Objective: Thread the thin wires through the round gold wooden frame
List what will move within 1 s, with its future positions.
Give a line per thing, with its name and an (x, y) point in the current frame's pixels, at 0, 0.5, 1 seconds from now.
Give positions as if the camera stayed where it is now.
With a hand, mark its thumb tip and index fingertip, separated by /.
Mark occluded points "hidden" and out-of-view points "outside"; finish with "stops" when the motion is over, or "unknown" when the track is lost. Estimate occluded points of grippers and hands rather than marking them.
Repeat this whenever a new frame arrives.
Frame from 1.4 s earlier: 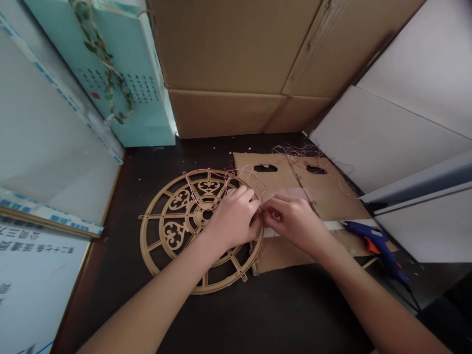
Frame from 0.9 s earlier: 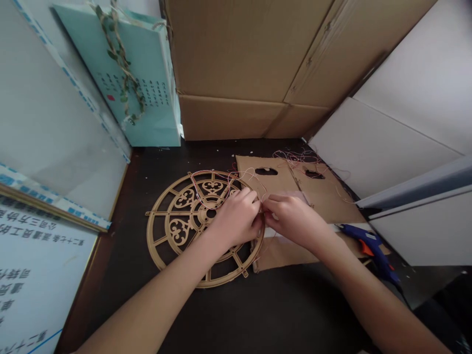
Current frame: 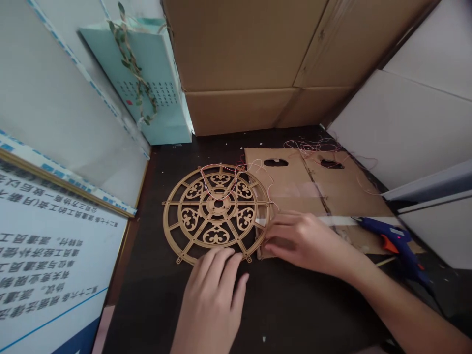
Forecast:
left hand: (240, 274)/(244, 260) (227, 274)/(244, 256) (236, 274)/(249, 260)

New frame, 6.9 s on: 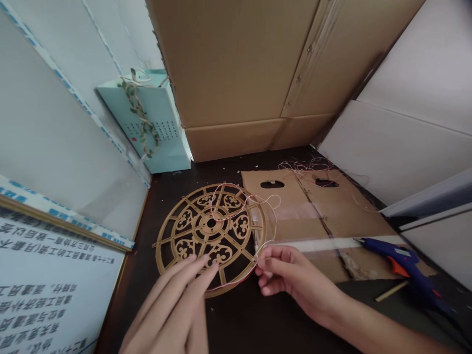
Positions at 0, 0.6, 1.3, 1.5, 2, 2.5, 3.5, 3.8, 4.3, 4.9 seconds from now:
round gold wooden frame: (210, 227) (193, 240) (194, 240) (194, 239) (204, 240) (205, 244) (213, 239) stops
thin red and white wires: (255, 218) (238, 234) (238, 232) (239, 232) (245, 230) (245, 234) (251, 228) stops
right hand: (259, 265)/(260, 271) (245, 349)/(226, 315) (275, 262)/(265, 251) (267, 260)/(264, 256) (276, 253)/(262, 242) (274, 254)/(269, 249) (271, 250)/(262, 251) (271, 251)/(267, 253) (267, 253)/(262, 256) (268, 254)/(264, 257)

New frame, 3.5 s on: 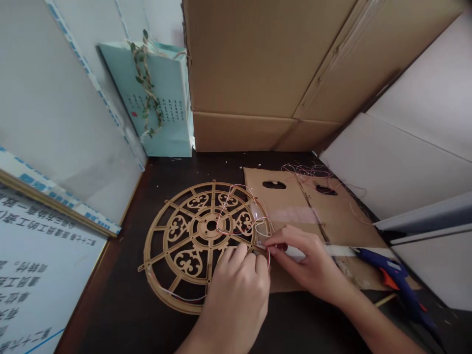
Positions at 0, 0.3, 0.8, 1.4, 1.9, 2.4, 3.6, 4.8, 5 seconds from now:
thin red and white wires: (252, 225) (252, 227) (250, 226) (251, 228) (249, 227) (251, 232) (253, 230) (254, 236) (253, 235)
left hand: (261, 267)/(265, 272) (262, 269)/(265, 275) (256, 267)/(260, 278) (260, 266)/(263, 279) (258, 269)/(262, 279) (259, 280)/(264, 280) (262, 269)/(272, 261) (252, 284)/(263, 284) (247, 281)/(258, 282)
right hand: (272, 250)/(264, 250) (272, 251)/(267, 253) (268, 253)/(263, 255) (269, 254)/(264, 256) (270, 258)/(264, 260) (269, 257)/(267, 260) (276, 252)/(271, 255) (271, 232)/(265, 233) (274, 235)/(263, 231)

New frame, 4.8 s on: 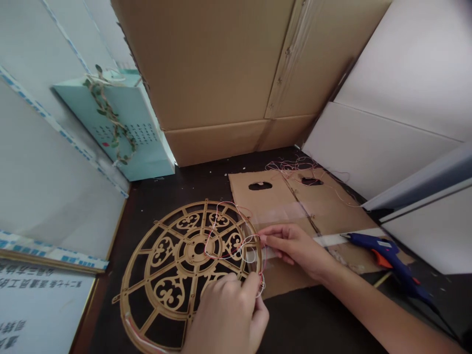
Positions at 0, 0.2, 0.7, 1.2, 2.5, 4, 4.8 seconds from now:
round gold wooden frame: (197, 256) (193, 253) (204, 258) (227, 203) (215, 207) (212, 209) (206, 212)
thin red and white wires: (243, 245) (242, 244) (253, 250) (253, 220) (228, 232) (232, 226) (224, 230)
left hand: (245, 296)/(257, 294) (240, 294)/(252, 293) (251, 305)/(266, 310) (224, 257)/(241, 245) (237, 246)/(239, 247) (234, 245)/(241, 248) (233, 245)/(239, 247)
right hand: (259, 238)/(255, 240) (260, 241)/(253, 238) (261, 234)/(259, 243) (267, 223)/(268, 233) (267, 233)/(260, 231) (295, 225)/(295, 229) (230, 220)/(224, 216)

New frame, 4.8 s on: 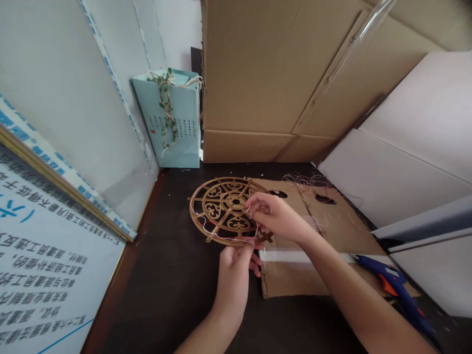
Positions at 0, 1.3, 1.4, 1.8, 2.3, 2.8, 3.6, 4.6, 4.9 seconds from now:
thin red and white wires: (246, 224) (259, 228) (259, 229) (256, 224) (255, 227) (254, 227) (252, 223) (252, 226) (252, 227)
left hand: (255, 238)/(257, 242) (264, 240)/(265, 242) (265, 240)/(265, 241) (265, 241)/(263, 239) (263, 242)/(262, 239) (263, 241)/(260, 238) stops
right hand: (253, 216)/(247, 212) (274, 231)/(273, 235) (273, 228)/(273, 234) (269, 229)/(274, 239) (269, 233)/(269, 242) (272, 235)/(270, 238) (269, 231)/(262, 230) (270, 231)/(266, 233) (271, 235)/(268, 236)

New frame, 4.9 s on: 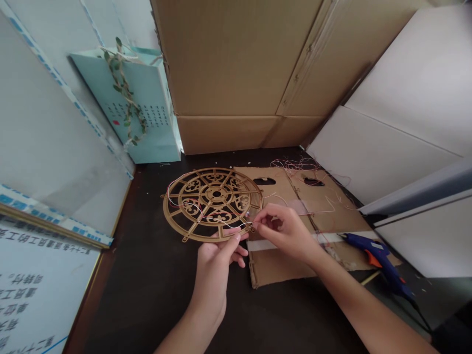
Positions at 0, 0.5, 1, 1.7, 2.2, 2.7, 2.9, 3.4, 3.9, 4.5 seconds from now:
round gold wooden frame: (213, 198) (214, 197) (216, 196) (215, 195) (210, 197) (204, 203) (203, 202) (212, 202) stops
thin red and white wires: (237, 220) (218, 255) (229, 244) (228, 243) (232, 234) (229, 223) (230, 223) (234, 230) (231, 232) (231, 239)
left hand: (243, 234)/(243, 231) (236, 235)/(233, 231) (236, 230)/(238, 228) (235, 228)/(238, 228) (222, 226)/(226, 233) (190, 223)/(185, 230) (191, 224)/(187, 227) (204, 223)/(202, 223) (196, 223)/(190, 235) (193, 230)/(195, 221)
right hand: (257, 226)/(254, 228) (237, 257)/(233, 257) (260, 237)/(254, 234) (258, 226)/(255, 227) (274, 212)/(272, 213) (270, 217)/(267, 215) (272, 214)/(269, 211) (269, 218)/(263, 219) (265, 226)/(256, 226) (263, 228)/(257, 229)

